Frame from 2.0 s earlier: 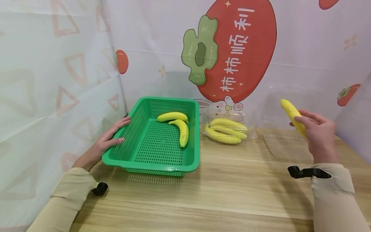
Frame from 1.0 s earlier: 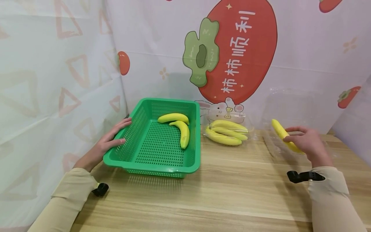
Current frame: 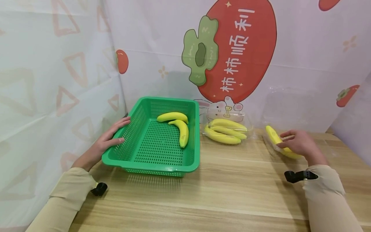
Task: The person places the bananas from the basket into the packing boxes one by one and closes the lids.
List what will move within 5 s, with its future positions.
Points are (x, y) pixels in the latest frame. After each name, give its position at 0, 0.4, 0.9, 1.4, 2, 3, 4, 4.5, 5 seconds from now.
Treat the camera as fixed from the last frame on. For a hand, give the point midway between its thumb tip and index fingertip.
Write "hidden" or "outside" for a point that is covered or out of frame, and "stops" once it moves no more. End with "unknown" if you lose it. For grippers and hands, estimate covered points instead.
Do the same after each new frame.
yellow banana: (278, 143) (284, 150) stops
right hand: (282, 142) (284, 134) (289, 125) (288, 122) (284, 120) (253, 100) (217, 94) (204, 91) (194, 90)

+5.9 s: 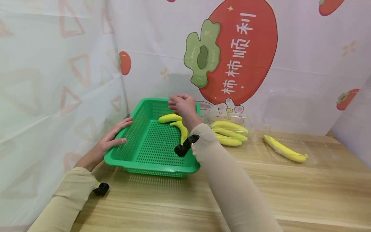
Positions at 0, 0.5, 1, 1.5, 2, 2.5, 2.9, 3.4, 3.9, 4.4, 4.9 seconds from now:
yellow banana with green tip: (183, 130) (183, 130) (183, 130) (176, 128) (170, 126) (168, 125) (169, 117) (170, 109) (168, 104) (168, 104) (167, 101)
right hand: (170, 96) (166, 105) (172, 118) (174, 124) (174, 134) (173, 123) (173, 118) (171, 109) (169, 104) (168, 104) (167, 102)

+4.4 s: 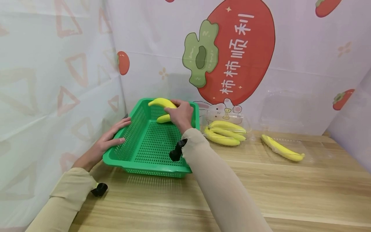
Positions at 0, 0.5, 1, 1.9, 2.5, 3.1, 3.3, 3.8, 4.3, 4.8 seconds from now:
yellow banana with green tip: (168, 104) (167, 101) (171, 96) (195, 92) (219, 99) (240, 105) (246, 107) (260, 114) (271, 117) (278, 118)
right hand: (167, 104) (166, 102) (170, 97) (196, 92) (220, 99) (242, 105) (248, 107) (260, 114) (272, 118) (279, 118)

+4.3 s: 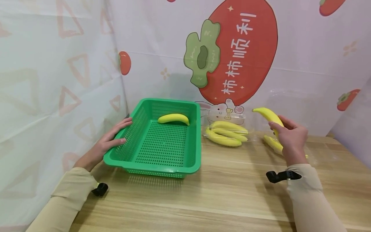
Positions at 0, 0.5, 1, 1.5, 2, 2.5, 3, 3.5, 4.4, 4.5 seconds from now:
yellow banana with green tip: (273, 117) (282, 119) (286, 120) (283, 127) (286, 136) (284, 139) stops
right hand: (274, 118) (282, 119) (285, 120) (287, 128) (292, 137) (293, 142) (294, 140) (294, 135) (285, 126) (283, 126)

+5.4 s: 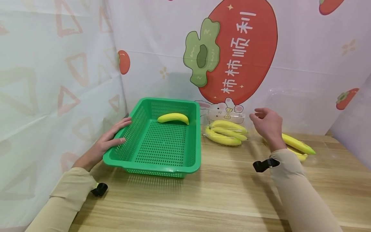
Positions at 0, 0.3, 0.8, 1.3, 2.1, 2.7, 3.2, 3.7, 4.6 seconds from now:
right hand: (254, 112) (241, 107) (221, 102) (208, 96) (193, 90) (176, 91) (170, 97) (172, 103) (169, 110)

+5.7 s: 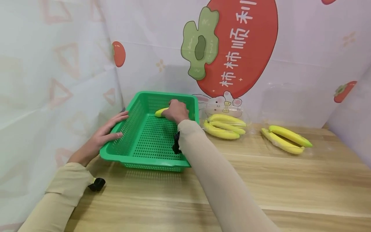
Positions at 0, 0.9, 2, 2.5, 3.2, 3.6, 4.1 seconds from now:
yellow banana: (164, 112) (165, 121) (164, 122) (164, 119) (162, 117) (160, 114) (158, 109)
right hand: (165, 108) (170, 122) (161, 121) (160, 119) (158, 116) (158, 113) (157, 108)

